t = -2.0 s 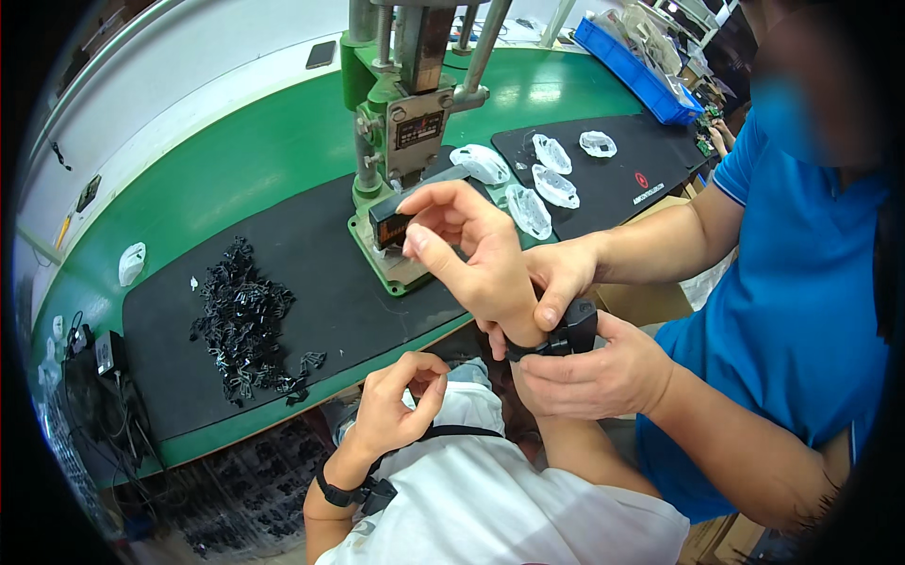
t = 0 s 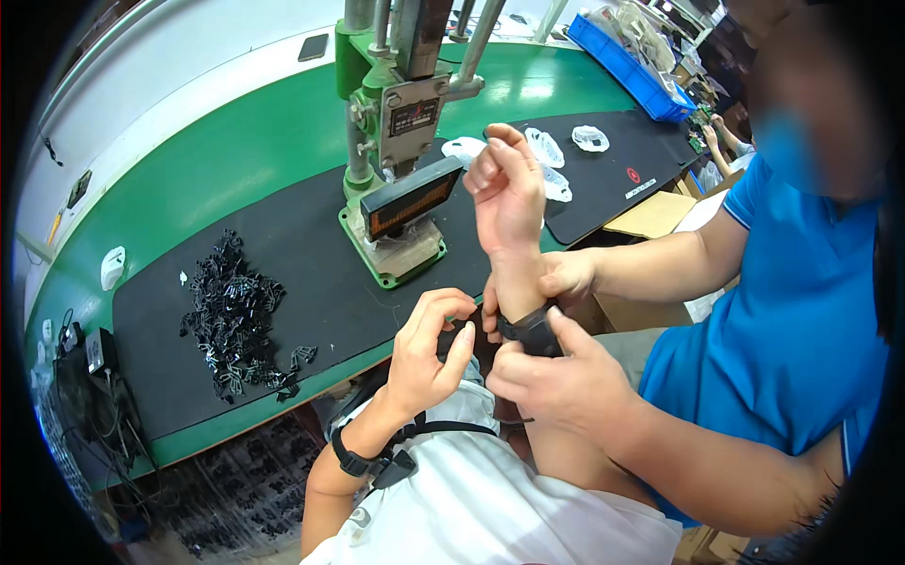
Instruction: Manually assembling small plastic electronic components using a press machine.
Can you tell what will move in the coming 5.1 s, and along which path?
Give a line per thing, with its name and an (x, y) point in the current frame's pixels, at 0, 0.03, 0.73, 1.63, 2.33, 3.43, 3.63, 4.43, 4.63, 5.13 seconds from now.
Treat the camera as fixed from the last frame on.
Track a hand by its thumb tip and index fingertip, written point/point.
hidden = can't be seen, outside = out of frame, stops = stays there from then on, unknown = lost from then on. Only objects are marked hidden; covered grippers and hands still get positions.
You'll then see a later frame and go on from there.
left hand: (468, 328)/(469, 306) (469, 329)/(470, 306) (494, 339)/(498, 312) (498, 349)/(507, 322) (503, 351)/(515, 328) (498, 344)/(506, 326) (497, 343)/(503, 324) (419, 294)/(424, 276) (292, 261)/(302, 246) (236, 230)/(234, 218)
right hand: (523, 231)/(509, 215) (519, 185)/(509, 168) (539, 133)/(531, 118) (594, 274)/(532, 268) (603, 323)/(547, 314) (590, 147)/(541, 143) (581, 135)/(535, 132) (504, 182)/(489, 168) (441, 301)/(433, 288) (326, 444)/(320, 407)

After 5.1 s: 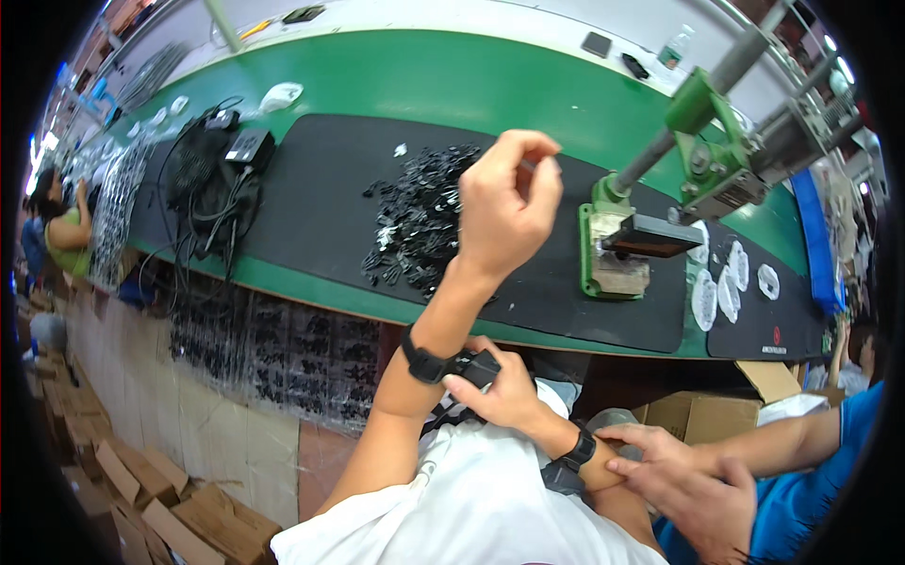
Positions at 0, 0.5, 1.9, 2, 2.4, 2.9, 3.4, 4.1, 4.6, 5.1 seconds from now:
white plastic mouse shell: hidden hidden (440, 350) (449, 341) (551, 295) (549, 326) (579, 264) (581, 286) (595, 295) (651, 254)
black plastic button clip: hidden hidden (484, 297) (484, 294) (617, 305) (593, 325) (590, 307) (585, 296) (596, 304) (658, 254)
left hand: (546, 160)/(550, 149) (486, 298)/(496, 286) (431, 341)/(429, 323) (443, 336)/(438, 312) (517, 300)/(539, 273) (559, 322)/(566, 283) (579, 322)/(589, 275) (570, 307)/(583, 282) (594, 321)/(593, 287) (641, 274)/(642, 234)
right hand: (443, 382)/(458, 347) (634, 340)/(636, 320) (497, 310)/(491, 283) (501, 298)/(495, 281) (612, 312)/(626, 289) (582, 345)/(580, 309) (589, 309)/(597, 292) (593, 293)/(604, 280) (599, 310)/(608, 282) (670, 249)/(685, 244)

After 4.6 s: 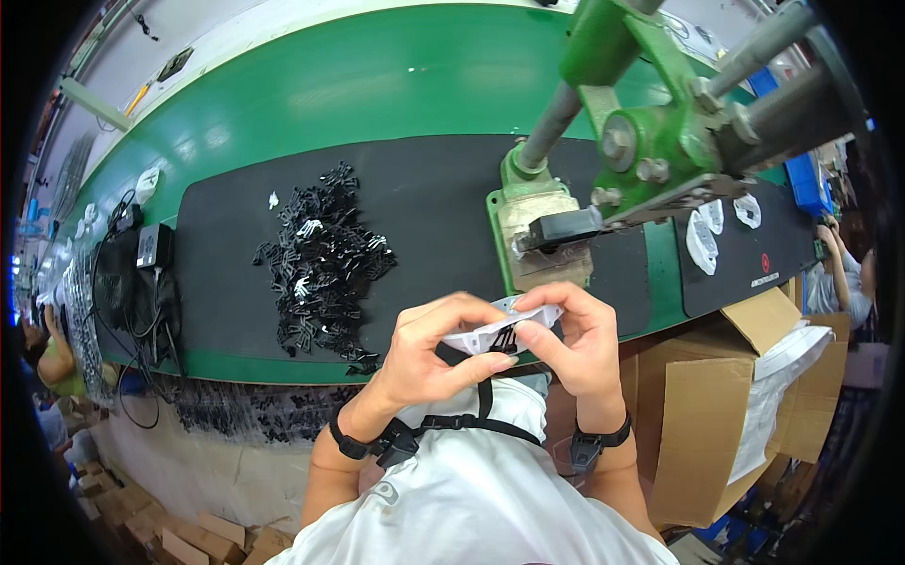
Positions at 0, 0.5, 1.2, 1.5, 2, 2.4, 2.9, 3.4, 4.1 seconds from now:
white plastic mouse shell: (502, 328) (564, 246) (565, 242) (570, 245) (572, 249) (573, 248) (575, 234) (581, 231) (569, 233)
black plastic button clip: (505, 339) (582, 246) (576, 241) (577, 243) (576, 245) (578, 246) (577, 237) stops
press lever with red knob: hidden hidden hidden hidden (785, 320) (739, 309) (768, 297) hidden hidden
left hand: (506, 359)/(497, 318) (565, 274)/(551, 231) (561, 269)/(544, 225) (568, 271)/(549, 224) (572, 271)/(554, 223) (572, 270)/(556, 220) (571, 263)/(562, 218) (577, 261)/(565, 212) (580, 265)/(573, 221)
right hand: (508, 346)/(517, 306) (598, 234)/(621, 219) (779, 210)/(803, 171) unknown

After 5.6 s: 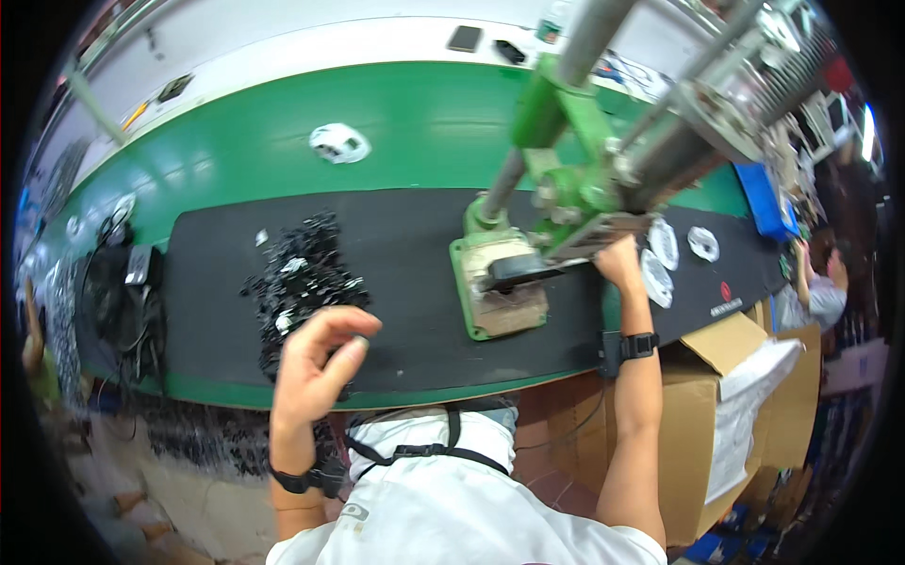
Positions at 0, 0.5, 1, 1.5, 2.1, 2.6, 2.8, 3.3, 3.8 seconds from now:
white plastic mouse shell: hidden (549, 392) (411, 460) (404, 440) (402, 442) (393, 439) (412, 445) (422, 375) (427, 363)
left hand: (360, 344)/(368, 321) (458, 419)/(459, 386) (392, 484)/(388, 461) (389, 463)/(384, 438) (386, 464)/(381, 438) (380, 459)/(374, 434) (395, 464)/(390, 439) (407, 402)/(395, 378) (423, 389)/(407, 362)
right hand: (591, 245)/(607, 218) (541, 412)/(563, 363) (357, 413)/(341, 403) (361, 371)/(343, 363) (374, 376)/(352, 366) (396, 366)/(376, 358) (397, 362)/(386, 355) (453, 308)/(465, 299) (438, 375)/(435, 354)

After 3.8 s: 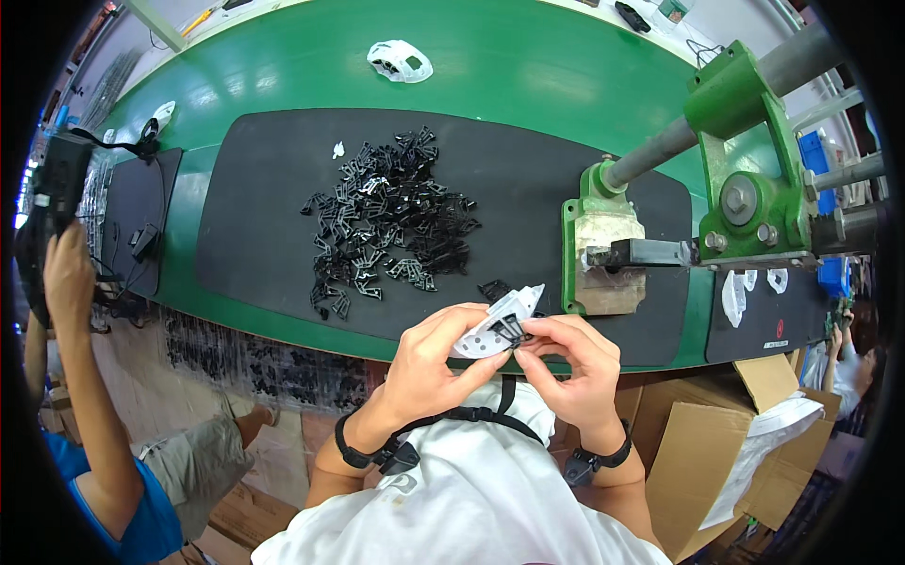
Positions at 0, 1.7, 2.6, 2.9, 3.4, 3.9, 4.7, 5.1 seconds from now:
white plastic mouse shell: (499, 323) (551, 348) (569, 327) (563, 322) (611, 316) (653, 283) (646, 266) (647, 265)
black plastic button clip: (509, 329) (548, 353) (569, 328) (563, 326) (612, 317) (659, 281) (647, 265) (651, 262)
left hand: (502, 359)/(492, 326) (542, 379)/(544, 341) (559, 353)/(556, 321) (552, 344)/(547, 320) (596, 338)/(593, 300) (646, 313)/(645, 260) (639, 290)/(636, 240) (640, 287)/(641, 240)
right hand: (524, 349)/(528, 325) (559, 340)/(576, 321) (554, 361)/(569, 354) (606, 405)/(616, 398) (747, 356)/(769, 338) (645, 316)/(688, 273) (649, 293)/(684, 259) (680, 274)/(701, 254)

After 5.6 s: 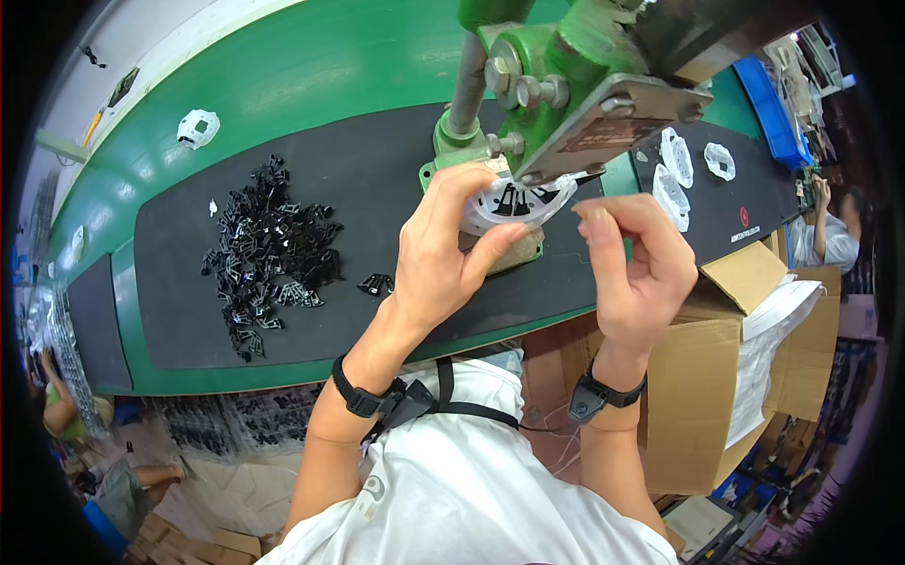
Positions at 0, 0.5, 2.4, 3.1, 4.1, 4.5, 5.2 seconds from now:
press lever with red knob: hidden hidden hidden (824, 185) (775, 253) (740, 261) (717, 256)
right hand: (588, 214)/(590, 211) (538, 254)/(550, 251) unknown

